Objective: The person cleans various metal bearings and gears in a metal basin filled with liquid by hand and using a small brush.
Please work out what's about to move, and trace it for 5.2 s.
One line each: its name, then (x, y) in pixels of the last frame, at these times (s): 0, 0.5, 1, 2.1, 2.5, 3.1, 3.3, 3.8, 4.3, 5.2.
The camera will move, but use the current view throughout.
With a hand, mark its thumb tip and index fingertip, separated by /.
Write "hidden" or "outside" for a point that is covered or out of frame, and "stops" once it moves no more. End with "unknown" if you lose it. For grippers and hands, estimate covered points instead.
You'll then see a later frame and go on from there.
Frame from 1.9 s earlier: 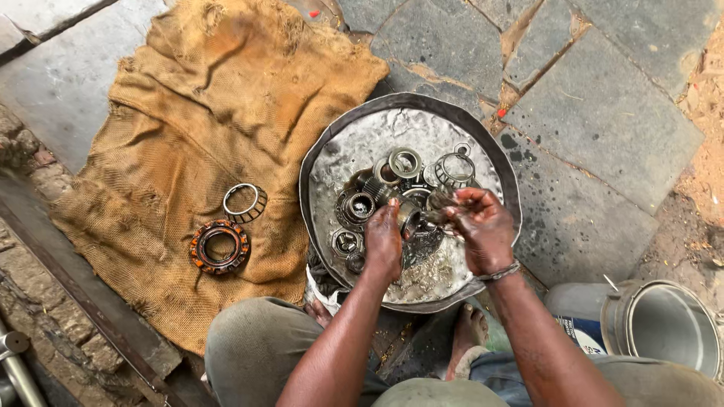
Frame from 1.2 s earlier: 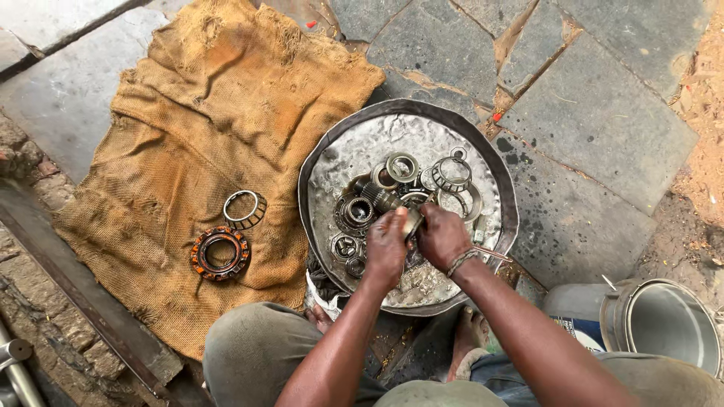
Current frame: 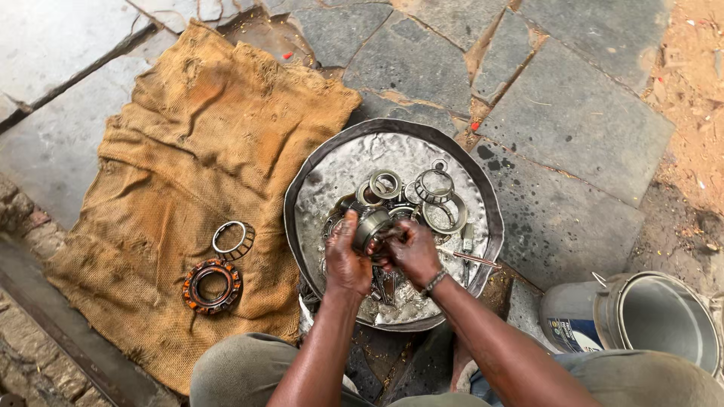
steel bearing race ring: (372, 231) (374, 230) (371, 229) (378, 231) (373, 241) (346, 241) (354, 242) (372, 235) (388, 228) (385, 223)
small white toothbrush: (472, 258) (472, 258) (472, 258) (472, 258) (472, 258) (448, 254) (427, 262) (428, 239) (409, 224) (387, 234)
small dark oily rag: (386, 244) (388, 240) (389, 240) (395, 235) (400, 259) (405, 284) stops
left hand: (349, 219)/(365, 226) (349, 212)/(366, 219) (340, 217)/(361, 213) (347, 219)/(358, 225) (353, 223)/(365, 234) (336, 236)/(343, 246) (341, 238)/(348, 240) (350, 222)/(361, 227) (369, 216)/(373, 223) (363, 214)/(372, 219)
right hand: (383, 236)/(380, 233) (385, 243)/(384, 230) (389, 238)/(388, 232) (396, 233)/(390, 221) (385, 244)/(378, 231) (471, 273)/(466, 256) (443, 282)/(440, 280) (438, 262)/(433, 250) (430, 258)/(414, 235) (420, 273)/(407, 252)

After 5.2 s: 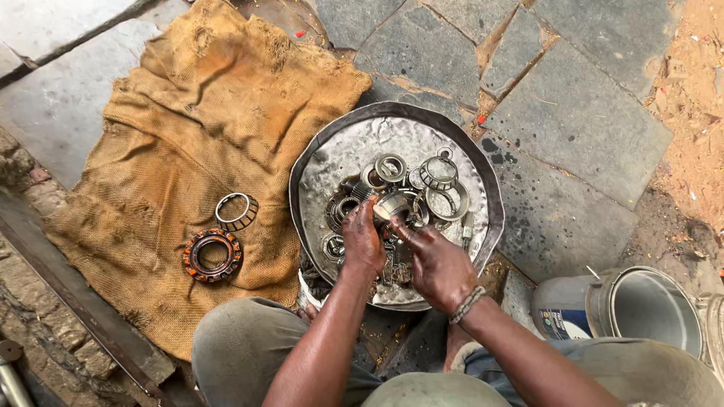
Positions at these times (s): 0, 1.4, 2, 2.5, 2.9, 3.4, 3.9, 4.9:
small white toothbrush: (391, 219) (400, 208) (392, 219) (419, 202) (408, 192) (403, 216) (398, 223) (414, 218)
left hand: (370, 198)/(378, 204) (373, 200)/(374, 207) (365, 207)/(361, 215) (368, 205)/(371, 207) (382, 204)/(391, 206) (364, 207)/(381, 204) (362, 206)/(375, 203) (363, 208)/(381, 201)
right hand: (423, 259)/(411, 238) (423, 239)/(407, 213) (415, 254)/(401, 233) (415, 236)/(426, 204) (408, 224)/(411, 192) (419, 244)/(406, 218) (415, 257)/(401, 238) (418, 244)/(417, 210)

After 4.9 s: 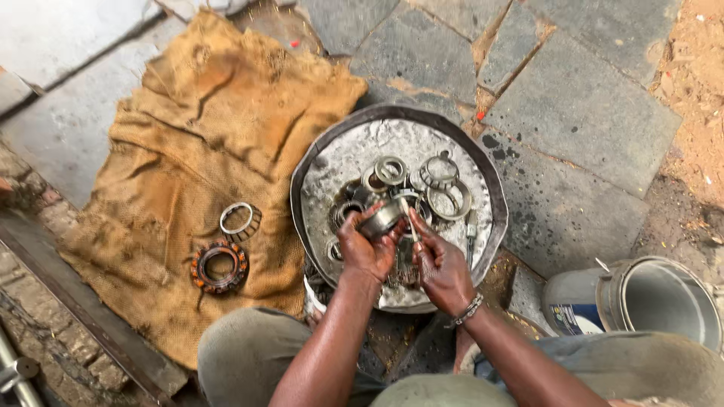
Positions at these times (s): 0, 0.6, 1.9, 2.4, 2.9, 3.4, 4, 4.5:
steel bearing race ring: (382, 219) (374, 223) (365, 212) (365, 215) (367, 215) (376, 220) (385, 231) (360, 232)
small white toothbrush: (409, 219) (402, 220) (391, 190) (394, 227) (400, 223) (409, 220) (397, 212) (416, 265)
left hand: (361, 213)/(379, 205) (352, 215)/(368, 211) (317, 205)/(362, 204) (314, 209)/(372, 197) (318, 203)/(362, 196) (335, 197)/(375, 201) (346, 210)/(378, 213) (322, 212)/(350, 214)
right hand: (417, 245)/(413, 211) (411, 246)/(404, 215) (413, 224)/(402, 197) (406, 253)/(400, 224) (412, 246)/(401, 221) (424, 245)/(409, 219) (421, 239)/(403, 218) (427, 277)/(418, 262)

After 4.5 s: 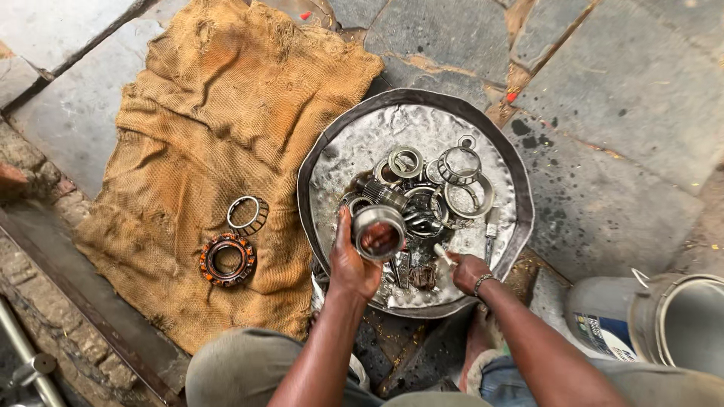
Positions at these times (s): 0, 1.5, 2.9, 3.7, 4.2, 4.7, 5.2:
steel bearing race ring: (379, 233) (386, 243) (384, 249) (388, 254) (387, 250) (392, 258) (390, 258)
small white toothbrush: (445, 256) (394, 271) (419, 284) (421, 276) (408, 289) (418, 290) (427, 281)
left hand: (337, 212)/(369, 211) (346, 233)/(379, 222) (373, 233)/(375, 241) (373, 236)/(378, 251) (369, 237)/(376, 247) (384, 246)/(382, 250) (384, 251)/(384, 242)
right hand: (456, 270)/(447, 253) (447, 306)/(406, 275) (436, 288)/(437, 282) (446, 279)/(450, 274) (431, 288)/(438, 281) (440, 287)/(442, 278) (447, 283)/(448, 280)

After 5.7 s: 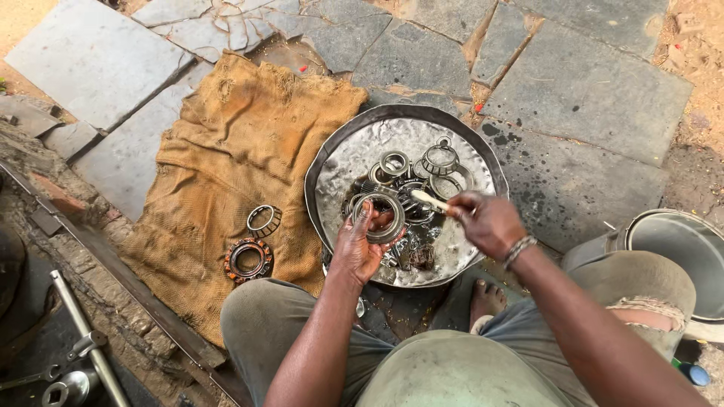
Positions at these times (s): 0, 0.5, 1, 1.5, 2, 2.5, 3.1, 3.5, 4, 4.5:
small white toothbrush: (432, 202) (395, 197) (408, 211) (415, 210) (405, 205) (399, 237) (387, 224) (386, 233) (384, 231) (402, 236)
left hand: (367, 205)/(373, 212) (384, 223)/(380, 206) (404, 233)/(388, 212) (390, 218)/(379, 202) (369, 204)/(373, 202) (357, 199)/(369, 198) (349, 201)/(384, 199) (346, 202)/(382, 201) (339, 204)/(376, 196) (348, 199)/(367, 194)
right hand: (452, 210)/(448, 211) (423, 218)/(408, 209) (448, 219)/(414, 211) (440, 233)/(422, 218) (421, 232)/(412, 211) (422, 243)/(415, 236) (403, 242)/(408, 249) (405, 246)/(408, 250) (401, 246)/(407, 251) (421, 240)/(425, 238)

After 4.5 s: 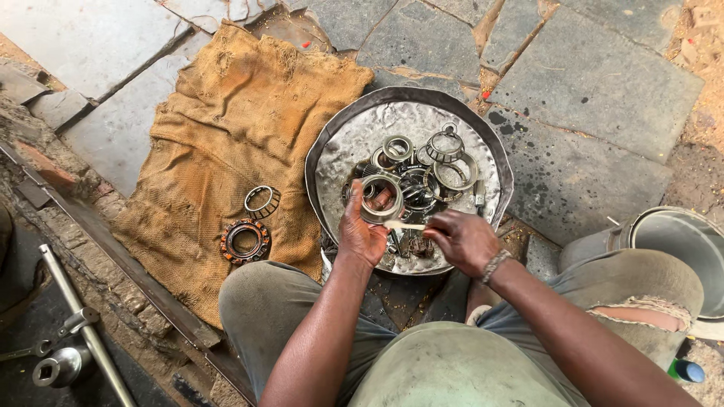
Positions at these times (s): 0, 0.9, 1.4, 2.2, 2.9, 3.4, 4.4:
steel bearing race ring: (379, 198) (380, 205) (399, 217) (391, 205) (366, 196) (362, 217) (392, 204)
small white toothbrush: (406, 226) (414, 196) (405, 209) (423, 200) (412, 221) (437, 237) (400, 194)
left hand: (353, 185)/(372, 180) (388, 210)/(382, 194) (404, 234)/(397, 213) (400, 215)/(392, 196) (359, 186)/(363, 181) (352, 205)/(363, 208) (380, 193)/(389, 203)
right hand: (426, 231)/(430, 229) (436, 214)/(423, 198) (449, 214)/(419, 204) (439, 216)/(431, 205) (432, 236)/(426, 225) (449, 249)/(446, 243) (428, 222)/(414, 206)

